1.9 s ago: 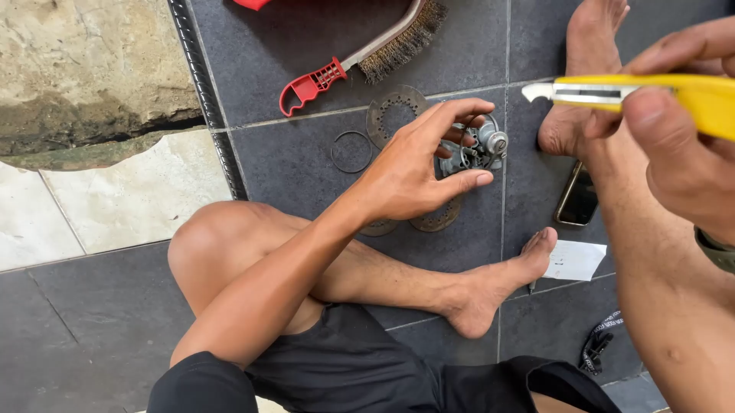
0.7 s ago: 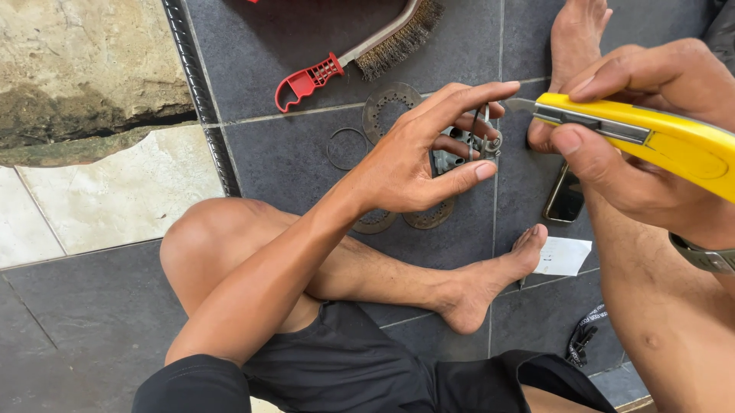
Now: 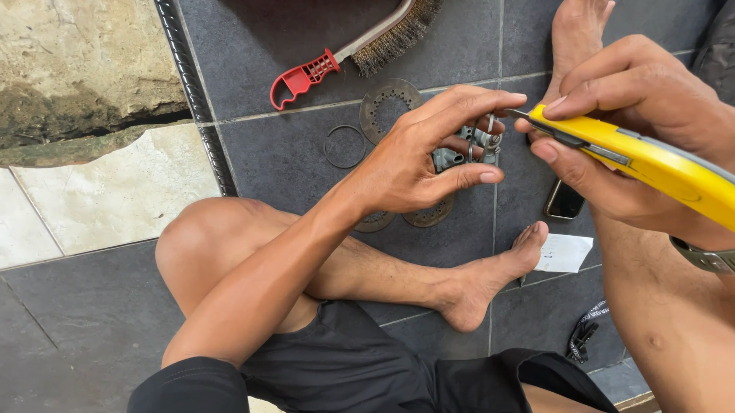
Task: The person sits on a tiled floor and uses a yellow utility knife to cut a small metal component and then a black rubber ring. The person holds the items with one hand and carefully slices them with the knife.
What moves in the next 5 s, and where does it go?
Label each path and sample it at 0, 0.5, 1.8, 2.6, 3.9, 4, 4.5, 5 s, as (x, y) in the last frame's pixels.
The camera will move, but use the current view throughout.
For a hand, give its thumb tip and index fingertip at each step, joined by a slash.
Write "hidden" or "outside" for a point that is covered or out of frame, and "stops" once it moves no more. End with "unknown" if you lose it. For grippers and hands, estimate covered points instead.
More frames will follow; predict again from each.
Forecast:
yellow utility knife: (649, 161) (647, 152) (638, 197) (636, 201) (649, 182) (652, 175) (650, 194) (645, 200)
left hand: (501, 176)/(519, 103) (500, 171)/(521, 107) (500, 173)/(523, 108) (505, 178)/(526, 114) stops
right hand: (531, 135)/(549, 111) (532, 144)/(548, 117) (522, 165)/(515, 137) (523, 165)/(521, 148) (535, 160)/(537, 129) (532, 153)/(542, 127) (529, 153)/(531, 144) (522, 155)/(524, 147)

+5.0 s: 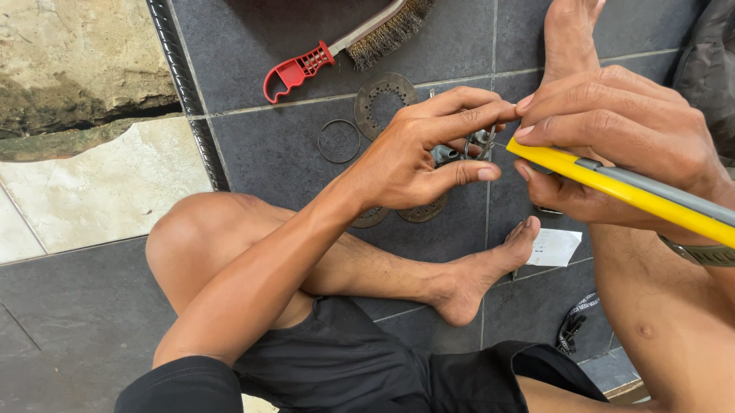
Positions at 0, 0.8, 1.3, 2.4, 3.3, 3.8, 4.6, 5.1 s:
yellow utility knife: (636, 192) (635, 188) (639, 180) (639, 169) (636, 169) (636, 169) (633, 194) (627, 206)
right hand: (517, 148)/(519, 140) (514, 153)/(520, 137) (519, 149)/(527, 131) (519, 147)/(531, 127) (514, 153)/(529, 138) (516, 150)/(528, 137) (515, 166)/(520, 144) (517, 173)/(519, 148)

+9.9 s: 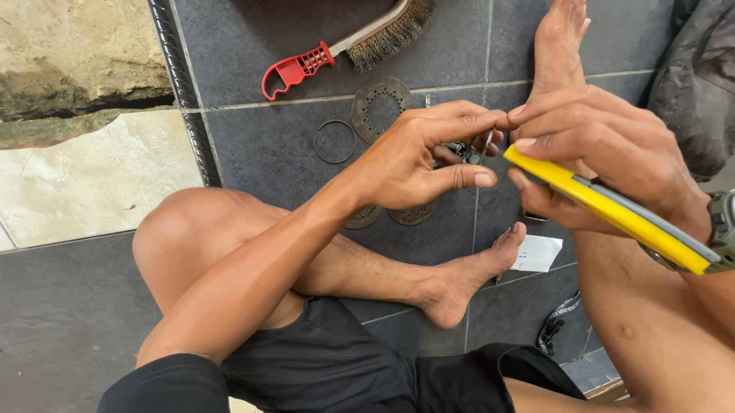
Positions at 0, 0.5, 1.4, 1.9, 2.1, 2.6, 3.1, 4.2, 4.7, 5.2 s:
yellow utility knife: (609, 206) (612, 206) (664, 204) (663, 195) (647, 194) (623, 202) (623, 212) (639, 214) (648, 199) (638, 217)
left hand: (493, 183)/(515, 120) (492, 183)/(516, 123) (494, 188)/(521, 118) (493, 194)/(521, 99) (493, 189)/(516, 96) (496, 190)/(521, 118) (494, 192)/(520, 120) (502, 182)/(526, 119) (498, 183)/(525, 123) (495, 181)/(519, 123)
right hand: (514, 170)/(524, 152) (513, 166)/(524, 151) (549, 173)/(570, 149) (542, 160)/(561, 137) (532, 163)/(550, 140) (520, 166)/(528, 148) (519, 174)/(529, 158) (529, 170)/(548, 161) (530, 155)/(558, 137) (520, 176)/(534, 158)

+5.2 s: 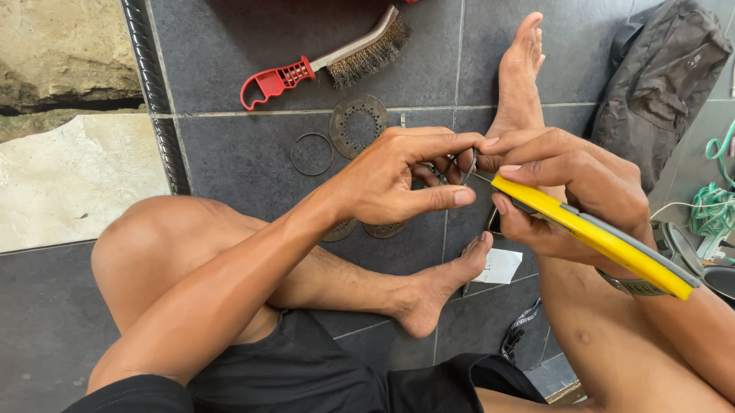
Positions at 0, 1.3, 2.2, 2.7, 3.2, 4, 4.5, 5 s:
yellow utility knife: (594, 232) (590, 225) (593, 221) (598, 218) (599, 216) (600, 220) (635, 216) (609, 230)
left hand: (469, 197)/(490, 145) (468, 198)/(490, 144) (471, 200)/(494, 150) (470, 202)/(495, 150) (468, 204)/(494, 151) (468, 205)/(491, 154) (468, 213)/(495, 148) (470, 215)/(496, 148)
right hand: (492, 193)/(505, 177) (491, 185)/(510, 171) (494, 181)/(515, 168) (495, 180)/(517, 168) (495, 183)/(514, 171) (495, 189)/(511, 173) (523, 196)/(537, 170) (505, 190)/(521, 177)

